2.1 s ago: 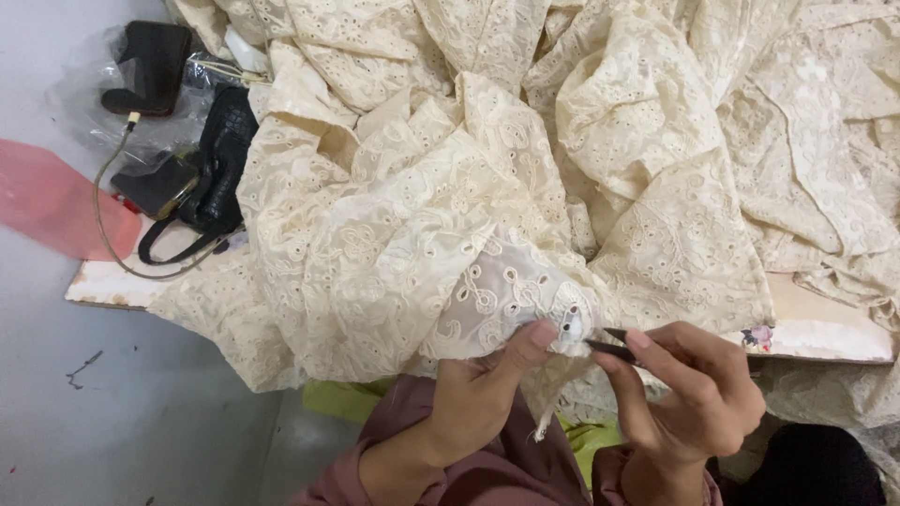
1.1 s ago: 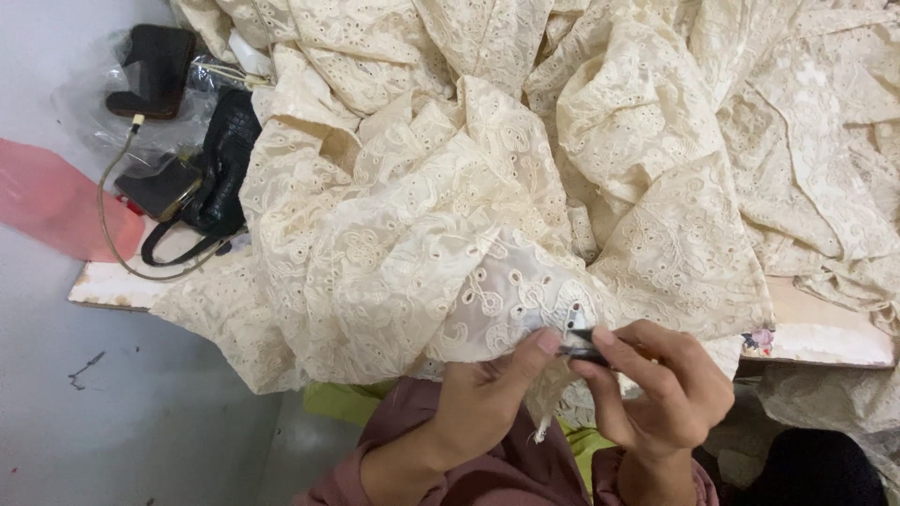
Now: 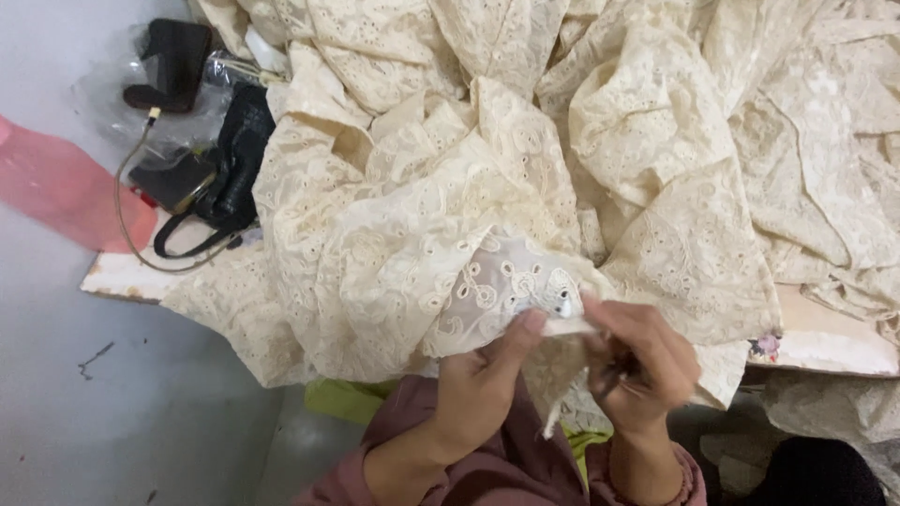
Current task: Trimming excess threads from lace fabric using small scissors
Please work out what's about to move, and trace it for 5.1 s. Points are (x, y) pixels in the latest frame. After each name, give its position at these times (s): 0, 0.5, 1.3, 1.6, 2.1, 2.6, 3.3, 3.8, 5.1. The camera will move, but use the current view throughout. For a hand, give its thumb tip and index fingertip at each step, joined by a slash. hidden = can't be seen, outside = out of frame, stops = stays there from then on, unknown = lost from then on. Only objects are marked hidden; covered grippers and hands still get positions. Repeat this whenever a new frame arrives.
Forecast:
small black thread snips: (619, 365) (706, 311) (691, 324) (826, 379) (847, 373) (652, 279) (684, 348) (872, 274) (628, 316)
cream lace garment: (429, 263) (427, 276) (438, 269) (493, 249) (508, 246) (451, 265) (447, 255) (538, 240) (469, 243)
left hand: (532, 333)/(519, 361) (449, 332)/(456, 313) (476, 320)/(507, 342) (410, 222)/(416, 260) (587, 330)/(607, 287) (438, 336)/(450, 347) (467, 286)/(472, 302) (414, 250)/(431, 246) (545, 301)/(544, 300)
right hand: (583, 334)/(603, 306) (668, 259)/(675, 250) (666, 273)/(657, 278) (814, 288)/(807, 323) (838, 286)/(818, 317) (647, 264)/(634, 242) (611, 352)/(667, 274) (817, 227)/(833, 213) (609, 321)/(647, 309)

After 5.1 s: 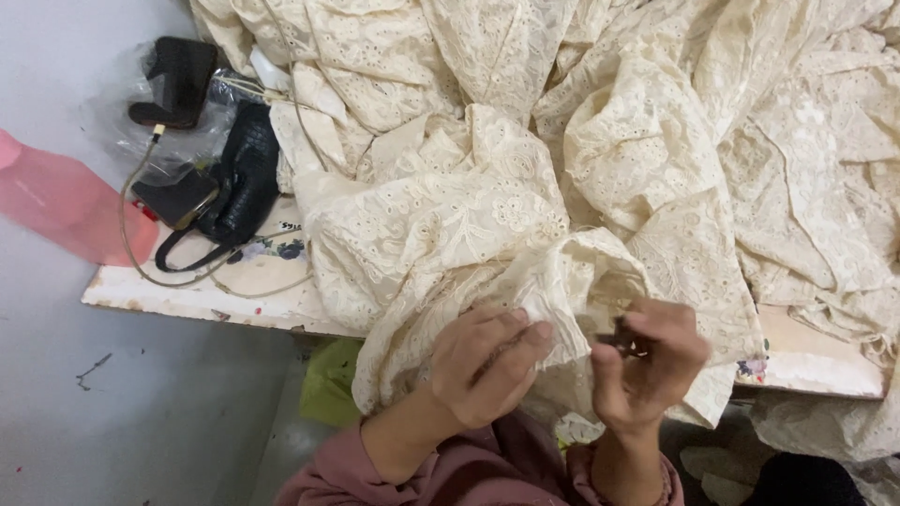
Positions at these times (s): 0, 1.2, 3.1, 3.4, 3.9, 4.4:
small black thread snips: (624, 342) (647, 316) (613, 308) (664, 320) (574, 315) (698, 318)
left hand: (544, 328)/(544, 328) (440, 293)/(465, 286) (476, 285)/(500, 311) (456, 261)/(428, 273) (436, 236)/(464, 240) (423, 262)/(403, 273)
right hand: (606, 344)/(643, 336) (597, 310)/(603, 336) (569, 292)/(573, 271) (620, 325)/(613, 332) (546, 308)/(545, 281) (650, 314)/(640, 333)

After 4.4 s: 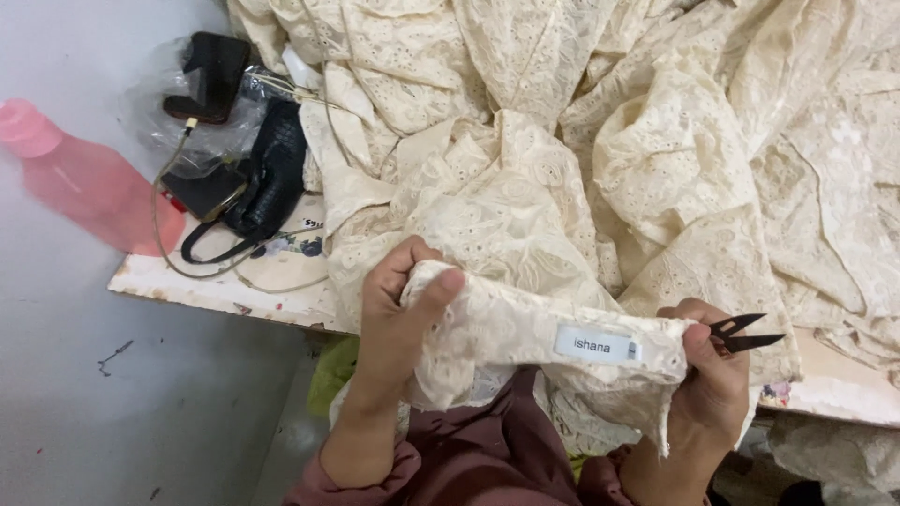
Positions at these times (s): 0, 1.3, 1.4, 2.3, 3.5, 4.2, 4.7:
small black thread snips: (737, 335) (624, 384) (662, 345) (600, 348) (649, 360) (619, 344) (652, 361)
cream lace garment: (492, 274) (470, 278) (469, 279) (474, 275) stops
left hand: (458, 265)/(437, 275) (584, 360)/(572, 338) (583, 359)/(571, 336) (570, 346)/(552, 360) (582, 352)/(566, 345) (572, 338)/(535, 328) (549, 321)/(516, 325)
right hand: (686, 328)/(672, 346) (592, 336)/(595, 328) (615, 319)/(603, 331) (604, 363)/(611, 341) (613, 358)/(624, 329) (615, 359)/(621, 331) (604, 352)/(632, 314)

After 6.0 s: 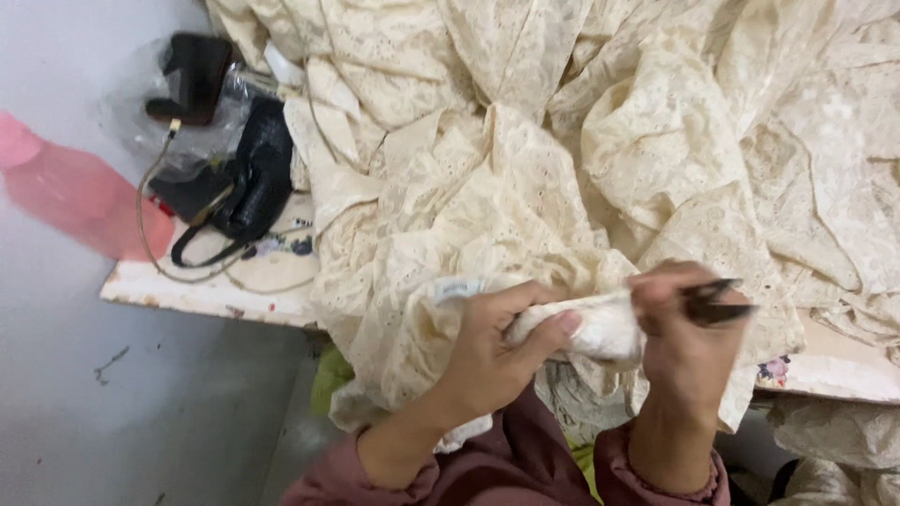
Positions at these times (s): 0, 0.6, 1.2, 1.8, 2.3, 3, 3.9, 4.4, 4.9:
small black thread snips: (712, 302) (654, 320) (766, 261) (676, 285) (623, 300) (786, 270) (689, 262) (651, 292) (670, 319)
cream lace garment: (471, 274) (479, 260) (543, 244) (550, 248) (525, 274) (544, 275) (510, 294) (502, 282) (497, 290)
left hand: (575, 318)/(579, 315) (557, 290)/(558, 283) (567, 115)/(559, 117) (413, 195)/(443, 123) (548, 288)/(491, 299) (470, 234)/(507, 216) (481, 275)/(466, 274) (579, 259)/(575, 274) (587, 282)/(573, 285)
right hand: (652, 290)/(647, 297) (600, 320)/(607, 326) (710, 241)/(712, 225) (898, 222)/(884, 229) (596, 299)/(616, 260) (731, 251)/(734, 242) (653, 226)/(647, 232) (595, 264)/(617, 246) (629, 307)/(657, 261)

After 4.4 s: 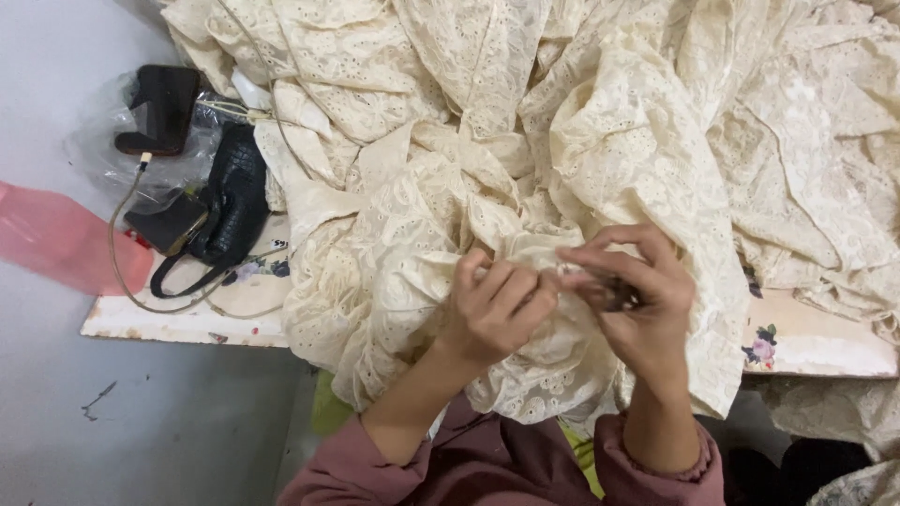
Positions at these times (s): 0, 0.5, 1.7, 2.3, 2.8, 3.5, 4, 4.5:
small black thread snips: (616, 294) (637, 319) (695, 340) (639, 343) (689, 336) (710, 351) (749, 266) (771, 300)
cream lace garment: (471, 295) (464, 304) (484, 294) (491, 292) (497, 292) (493, 300) (524, 297) (511, 289)
left hand: (545, 265)/(543, 280) (551, 289)/(539, 292) (555, 348)/(533, 310) (561, 337)/(554, 312) (527, 343)/(518, 322) (436, 275)/(441, 287) (456, 316)/(411, 267) (497, 255)/(465, 233)
right hand: (561, 270)/(580, 250) (598, 309)/(618, 262) (644, 316)/(632, 330) (587, 345)/(601, 295) (638, 336)/(634, 326) (663, 317)/(690, 303) (734, 234)/(745, 241) (681, 260)/(725, 209)

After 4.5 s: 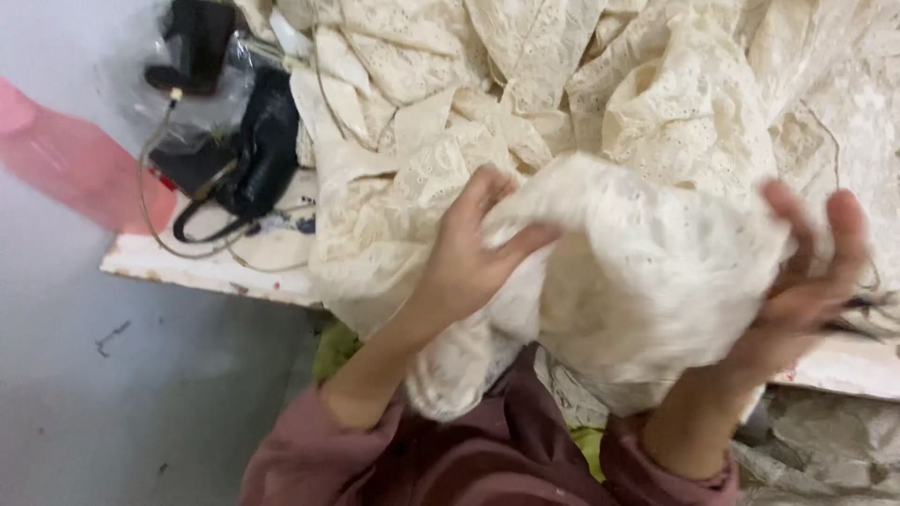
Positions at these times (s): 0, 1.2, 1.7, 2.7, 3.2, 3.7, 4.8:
small black thread snips: (844, 316) outside (724, 282) (825, 293) (877, 301) (765, 339) (705, 360)
cream lace garment: (562, 274) (567, 259) (556, 252) (555, 241) (575, 239) (555, 248) (552, 245)
left hand: (560, 237)/(525, 210) (474, 199)/(484, 190) (500, 238)/(515, 169) (451, 267)/(475, 288) (343, 276)/(351, 276) (570, 275)/(587, 276) (608, 312)/(578, 325)
right hand: (746, 265)/(807, 216) (845, 195)/(866, 199) (689, 254)/(683, 246) (792, 223)/(792, 221) (843, 238)/(844, 258) (739, 286)/(738, 283) (639, 327)/(650, 320)

